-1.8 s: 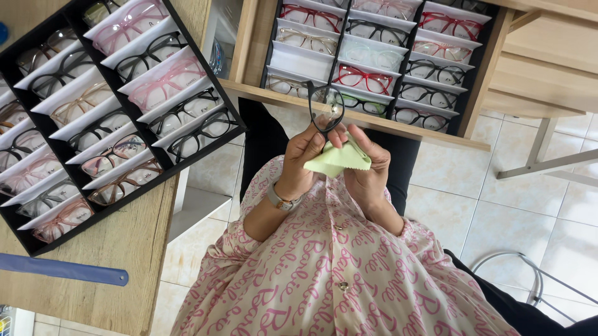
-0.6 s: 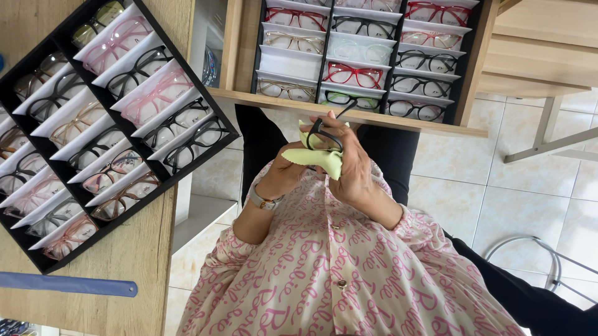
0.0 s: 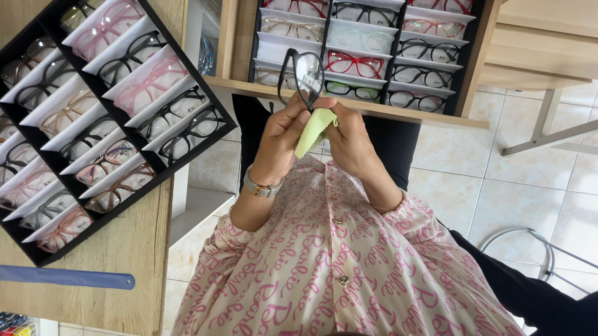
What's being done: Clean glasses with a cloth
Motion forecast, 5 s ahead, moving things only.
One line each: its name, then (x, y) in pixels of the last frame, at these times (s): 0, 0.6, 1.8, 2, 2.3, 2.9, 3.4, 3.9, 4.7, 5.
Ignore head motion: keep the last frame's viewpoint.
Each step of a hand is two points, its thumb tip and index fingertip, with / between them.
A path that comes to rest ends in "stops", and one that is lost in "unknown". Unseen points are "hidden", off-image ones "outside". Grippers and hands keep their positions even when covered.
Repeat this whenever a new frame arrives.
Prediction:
light green cleaning cloth: (315, 130) (306, 158) (341, 139) (335, 131) (367, 99) (403, 89) (388, 103) (360, 113) (427, 101) (366, 119)
black round-framed glasses: (308, 93) (264, 91) (294, 134) (309, 124) (300, 53) (297, 60) (292, 59) stops
translucent beige glasses: (292, 29) (292, 29) (292, 29) (292, 29) (292, 29) (292, 29) (308, 25) (337, 100) (305, 106) (346, 122)
left hand: (308, 116)/(327, 112) (257, 105)/(270, 92) (317, 143)/(328, 129) (318, 132)/(315, 128) (307, 63)/(299, 67) (302, 64)/(299, 58) (301, 34)/(304, 33) (339, 106)/(346, 118) (308, 109)/(296, 100) (344, 139)/(323, 122)
right hand: (332, 131)/(320, 124) (303, 151)/(305, 150) (354, 128)/(347, 128) (356, 118)/(342, 119) (387, 99)/(377, 89) (448, 88)/(418, 76) (421, 108)/(414, 90) (362, 109)/(354, 98) (417, 103)/(403, 97) (356, 114)/(362, 127)

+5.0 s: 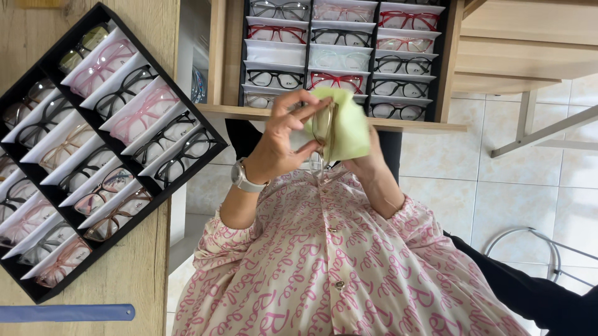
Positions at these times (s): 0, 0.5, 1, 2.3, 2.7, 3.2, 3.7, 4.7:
light green cleaning cloth: (344, 126) (349, 148) (392, 119) (376, 110) (322, 97) (372, 102) (343, 129) (329, 158)
translucent beige glasses: (325, 131) (297, 151) (316, 130) (257, 122) (292, 136) (303, 137) (341, 126) (315, 112)
left hand: (325, 147)/(303, 131) (305, 155)/(268, 121) (320, 142)/(297, 149) (273, 124)/(263, 108) (317, 144)/(313, 135) (312, 141)/(301, 142) (324, 158)/(328, 160) (308, 137)/(329, 134)
right hand: (333, 122)/(341, 134) (345, 146)/(345, 155) (372, 132)/(357, 127) (392, 115)/(382, 108) (347, 110)/(333, 107) (385, 124)/(380, 100) (351, 131)/(388, 83) (322, 168)/(328, 159)

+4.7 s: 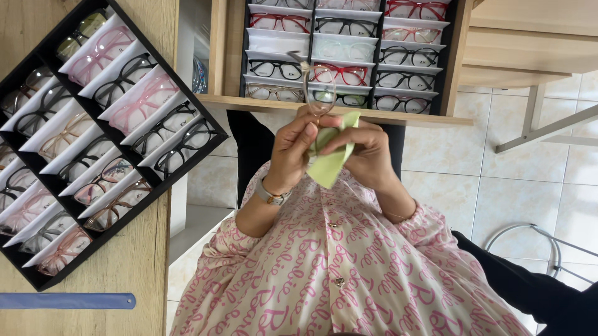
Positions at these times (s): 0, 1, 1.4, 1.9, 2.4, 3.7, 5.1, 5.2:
light green cleaning cloth: (332, 152) (320, 128) (319, 135) (339, 109) (301, 125) (352, 132) (303, 128) (317, 113)
translucent beige glasses: (318, 105) (294, 103) (278, 105) (285, 137) (309, 125) (278, 128) (272, 149) (274, 151)
left hand: (310, 130)/(332, 127) (301, 132)/(316, 120) (287, 131)/(296, 118) (273, 144)/(290, 160) (298, 151)/(311, 165) (278, 126)/(288, 124) (276, 152)/(272, 129) (280, 154)/(281, 131)
right hand: (324, 162)/(330, 153) (310, 145)/(331, 141) (316, 147)/(333, 155) (351, 135)/(357, 106) (317, 117)/(304, 126) (361, 134)/(347, 135) (317, 131)/(305, 122) (335, 116)/(320, 101)

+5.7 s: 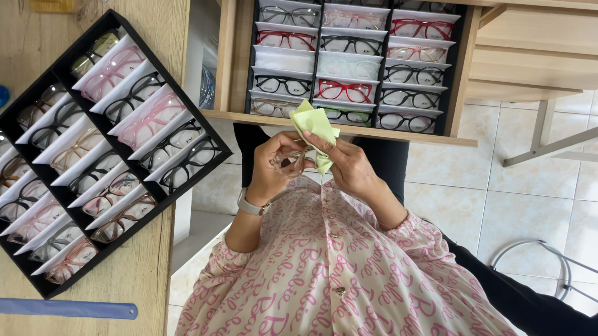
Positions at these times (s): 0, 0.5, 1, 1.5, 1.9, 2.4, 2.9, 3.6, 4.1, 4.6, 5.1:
light green cleaning cloth: (315, 131) (386, 113) (405, 115) (400, 113) (387, 112) (346, 166) (324, 168) (311, 167) (361, 175) (317, 140) (418, 94)
translucent beige glasses: (293, 159) (293, 58) (291, 64) (285, 65) stops
dark red glasses: (285, 39) (285, 39) (285, 39) (293, 42) (316, 66) (312, 167) (305, 173) (314, 149) (260, 148) (285, 162) (287, 141)
left hand: (315, 167)/(310, 155) (303, 80)/(290, 65) (281, 56)/(284, 70) (283, 44)/(289, 31) (311, 75)/(317, 77) (311, 179)/(309, 178) (303, 180)/(256, 154) (324, 165)/(292, 147) (268, 145)/(255, 133) (306, 157)/(302, 147) (296, 153)/(286, 157)
right hand: (327, 162)/(311, 143) (405, 124)/(400, 101) (429, 120)/(418, 101) (427, 122)/(413, 100) (398, 122)/(394, 105) (349, 167)/(344, 159) (338, 192)/(322, 185) (315, 168)/(318, 155) (367, 174)/(366, 171) (332, 133)/(319, 134) (437, 118)/(422, 102)

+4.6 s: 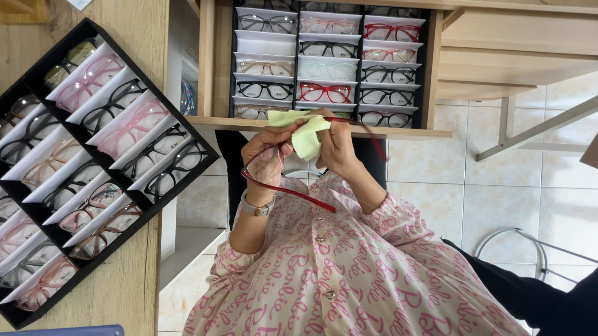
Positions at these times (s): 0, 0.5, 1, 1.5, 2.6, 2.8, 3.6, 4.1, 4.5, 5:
light green cleaning cloth: (304, 132) (397, 78) (331, 131) (344, 147) (353, 150) (375, 134) (392, 109) (307, 142) (336, 136) (299, 173)
dark red glasses: (273, 157) (274, 135) (322, 119) (333, 147) (316, 162) (321, 183) (320, 150) (306, 138) (285, 130) (265, 141)
left hand: (294, 150)/(289, 140) (284, 145)/(275, 150) (322, 166)/(313, 165) (325, 171)/(326, 173) (328, 165)/(318, 166) (324, 183)/(319, 183) (314, 172)/(325, 176) (300, 157)/(311, 166) (284, 144)/(297, 142) (255, 142)/(265, 127)
right hand: (318, 124)/(305, 126) (417, 100)/(402, 86) (326, 136)/(365, 82) (339, 149)/(352, 115) (360, 148)/(355, 117) (385, 120)/(372, 97) (394, 109)/(379, 100) (321, 145)/(308, 142) (337, 148)/(332, 137) (306, 165)/(304, 164)

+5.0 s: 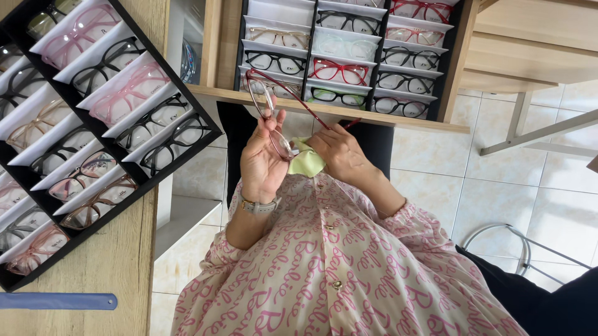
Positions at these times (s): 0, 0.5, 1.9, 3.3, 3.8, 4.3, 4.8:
light green cleaning cloth: (306, 160) (339, 115) (365, 94) (332, 144) (397, 117) (356, 96) (317, 129)
dark red glasses: (271, 121) (310, 129) (281, 16) stops
translucent grey glasses: hidden hidden outside (313, 149) (285, 142) (307, 161) (321, 137)
left hand: (261, 124)/(273, 108) (295, 140)/(310, 150) outside (314, 143)/(312, 134) (296, 132)/(257, 128) (309, 152)/(272, 131) (323, 145)/(317, 148)
right hand: (314, 152)/(311, 151) (343, 129)/(345, 105) (375, 104)/(378, 75) (327, 143)/(325, 142) (398, 122)/(394, 115) (365, 102)/(348, 100) (331, 132)/(316, 124)

